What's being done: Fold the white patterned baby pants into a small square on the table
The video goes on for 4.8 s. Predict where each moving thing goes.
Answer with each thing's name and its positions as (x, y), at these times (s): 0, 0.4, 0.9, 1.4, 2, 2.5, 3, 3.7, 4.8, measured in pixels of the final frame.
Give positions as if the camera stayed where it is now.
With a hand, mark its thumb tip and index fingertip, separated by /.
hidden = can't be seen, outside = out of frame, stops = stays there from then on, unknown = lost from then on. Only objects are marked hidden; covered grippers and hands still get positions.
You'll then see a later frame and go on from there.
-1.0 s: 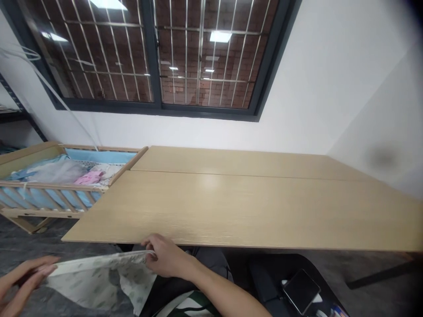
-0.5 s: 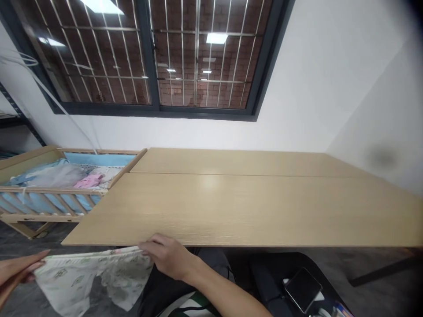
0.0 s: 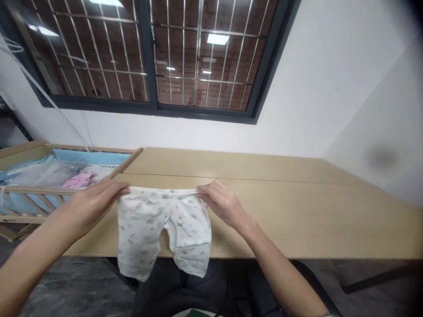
white patterned baby pants: (165, 224) (181, 214) (187, 207) (187, 206) (186, 205) (173, 208) (171, 211) (170, 209) (176, 210)
left hand: (110, 202)/(120, 189) (165, 173)/(164, 177) (182, 176)/(179, 172) (236, 240)/(224, 242) (220, 226)/(216, 235) (161, 224)/(158, 238) (151, 229)/(151, 234) (170, 252)/(169, 232) (163, 251)/(173, 245)
right hand: (196, 202)/(191, 198) (206, 178)/(202, 180) (207, 179)/(204, 178) (205, 177)/(207, 177) (202, 172)/(204, 170) (182, 168)/(182, 164) (167, 173)/(168, 172) (163, 208)/(157, 198) (185, 256)/(178, 244)

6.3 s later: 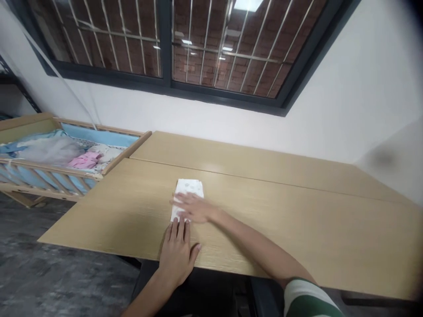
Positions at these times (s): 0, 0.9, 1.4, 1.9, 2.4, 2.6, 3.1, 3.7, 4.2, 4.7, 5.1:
white patterned baby pants: (188, 199) (191, 203) (193, 201) (190, 199) (191, 198) (192, 197) (197, 201) (193, 205) (197, 205) (197, 201) (195, 203)
left hand: (196, 240)/(188, 222) (175, 218)/(178, 220) (183, 205)/(180, 198) (188, 197)/(181, 186) (195, 197)/(188, 185) (194, 198)/(189, 186) (192, 206)/(191, 192) (184, 211)/(192, 204) (191, 208)/(188, 198) (210, 231)/(203, 219) (206, 225)/(201, 210)
right hand: (178, 211)/(171, 199) (198, 236)/(194, 208) (201, 198)/(202, 200) (195, 197)/(195, 184) (190, 201)/(186, 187) (193, 200)/(190, 187) (204, 205)/(203, 187) (201, 222)/(196, 210) (200, 188)/(203, 188) (191, 218)/(180, 209) (198, 196)/(190, 187)

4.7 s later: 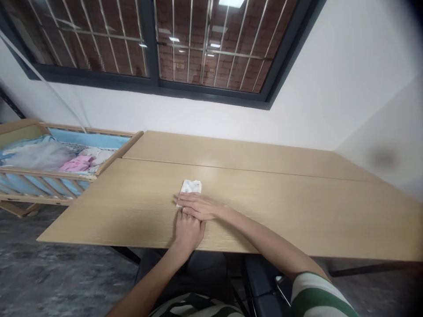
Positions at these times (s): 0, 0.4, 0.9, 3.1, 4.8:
white patterned baby pants: (190, 192) (189, 195) (189, 194) (168, 223) (189, 203)
left hand: (204, 218)/(197, 209) (200, 214)/(194, 201) (184, 195)/(175, 196) (122, 188)/(119, 182) (237, 253)/(229, 243)
right hand: (184, 208)/(174, 200) (191, 189)/(184, 181) (194, 188)/(193, 180) (202, 196)/(202, 188) (211, 172)/(212, 171)

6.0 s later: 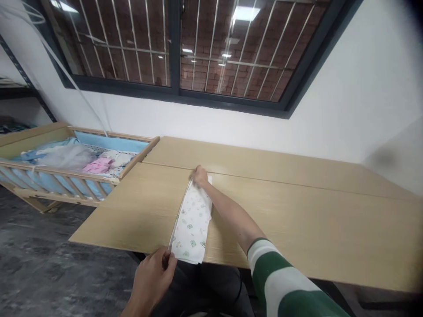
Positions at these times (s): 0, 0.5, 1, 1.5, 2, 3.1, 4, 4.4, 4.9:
white patterned baby pants: (192, 222) (194, 213) (192, 218) (201, 218) (210, 223) (206, 201) (206, 200) (210, 207) (209, 201)
left hand: (169, 253)/(167, 266) (193, 276)/(188, 259) (190, 272)/(192, 250) (185, 260)/(195, 253) (196, 260)/(203, 257) (214, 236)/(206, 226) (195, 214)/(197, 216) (203, 218)/(202, 207) (202, 197)/(196, 185)
right hand: (194, 176)/(195, 171) (169, 264)/(155, 245) (197, 178)/(196, 171) (207, 212)/(201, 206) (226, 260)/(219, 260) (196, 226)/(184, 217) (215, 225)/(208, 205) (220, 206)/(217, 204) (216, 197)/(216, 185)

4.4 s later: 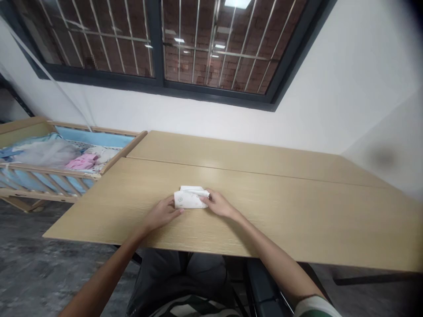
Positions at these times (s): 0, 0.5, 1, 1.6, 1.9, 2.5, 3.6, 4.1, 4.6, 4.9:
white patterned baby pants: (191, 198) (191, 193) (193, 191) (193, 195) (195, 191) (192, 201) (193, 200) (184, 226) (109, 295) (120, 286)
left hand: (182, 208)/(183, 199) (184, 189)/(179, 177) (194, 195)/(188, 182) (191, 206)/(190, 190) (186, 192)/(188, 192) (185, 212)/(180, 202) (188, 205)/(180, 204) (179, 219)/(177, 217) (105, 293)/(98, 289) (101, 301)/(108, 287)
right hand: (201, 197)/(199, 195) (198, 188)/(199, 177) (191, 199)/(186, 186) (196, 207)/(195, 188) (198, 192)/(198, 180) (192, 189)/(193, 183) (197, 187)/(196, 180) (183, 209)/(184, 208) (113, 282)/(130, 266) (123, 271)/(137, 256)

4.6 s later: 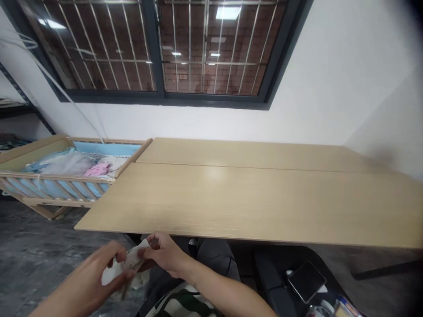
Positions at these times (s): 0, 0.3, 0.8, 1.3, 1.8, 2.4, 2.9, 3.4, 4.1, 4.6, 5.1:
white patterned baby pants: (131, 267) (139, 261) (140, 258) (179, 210) (190, 198) (190, 197) (191, 197) (190, 195) (177, 205) (172, 194) (173, 204)
left hand: (128, 266)/(121, 264) (125, 273)/(129, 264) (120, 241)/(121, 235) (134, 180)/(131, 173) (178, 163)/(178, 166) (233, 226)/(221, 227) (227, 229)/(224, 228) (225, 215)/(223, 224) (154, 222)/(149, 231) (177, 240)/(172, 225) (177, 238)/(169, 218)
right hand: (135, 253)/(146, 246) (141, 246)/(151, 239) (152, 252)/(158, 230) (210, 181)/(207, 178) (211, 167)/(208, 166) (210, 169)/(210, 169) (210, 169)/(210, 169) (204, 161)/(204, 159) (181, 166)/(181, 163) (151, 218)/(142, 208) (178, 171)/(178, 165)

